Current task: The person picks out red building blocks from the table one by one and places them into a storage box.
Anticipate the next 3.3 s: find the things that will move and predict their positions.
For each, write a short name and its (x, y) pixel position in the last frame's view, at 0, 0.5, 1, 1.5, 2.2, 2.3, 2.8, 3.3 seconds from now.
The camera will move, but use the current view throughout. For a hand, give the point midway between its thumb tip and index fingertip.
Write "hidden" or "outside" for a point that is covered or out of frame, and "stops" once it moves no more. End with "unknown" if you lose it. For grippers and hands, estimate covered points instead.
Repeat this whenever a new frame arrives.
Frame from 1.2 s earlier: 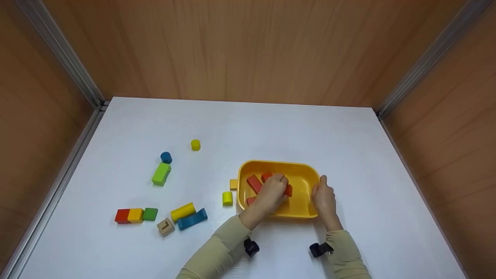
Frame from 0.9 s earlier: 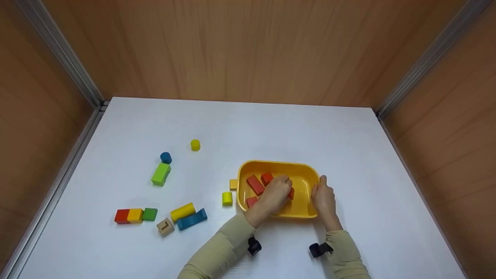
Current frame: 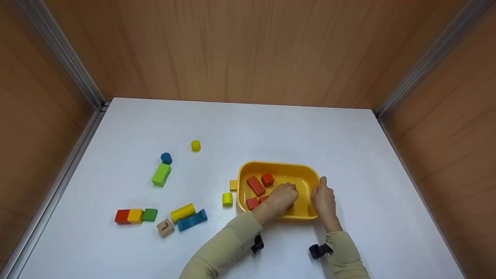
left hand: (290, 198) (289, 198) (291, 198) (282, 188) (247, 184) (239, 183) (212, 187) (184, 193)

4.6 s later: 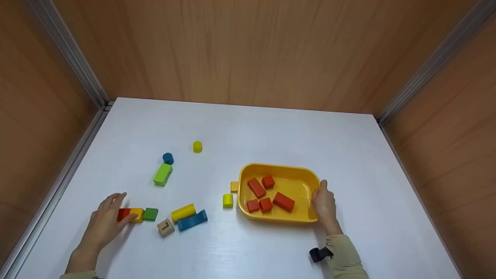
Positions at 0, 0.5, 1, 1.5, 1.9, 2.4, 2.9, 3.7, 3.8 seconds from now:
red cube block: (123, 214) (123, 214) (123, 215) (123, 215) (124, 219) (131, 219) (146, 212) (184, 201) (188, 201)
left hand: (129, 206) (122, 212) (122, 217) (123, 219) (123, 223) (130, 223) (146, 214) (182, 201) (187, 200)

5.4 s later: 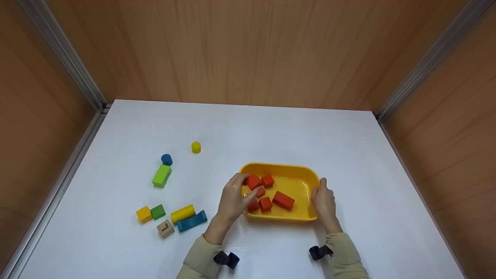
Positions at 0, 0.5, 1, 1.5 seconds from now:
red cube block: (253, 182) (268, 178) (280, 179) (289, 178)
left hand: (253, 183) (267, 180) (279, 180) (285, 179)

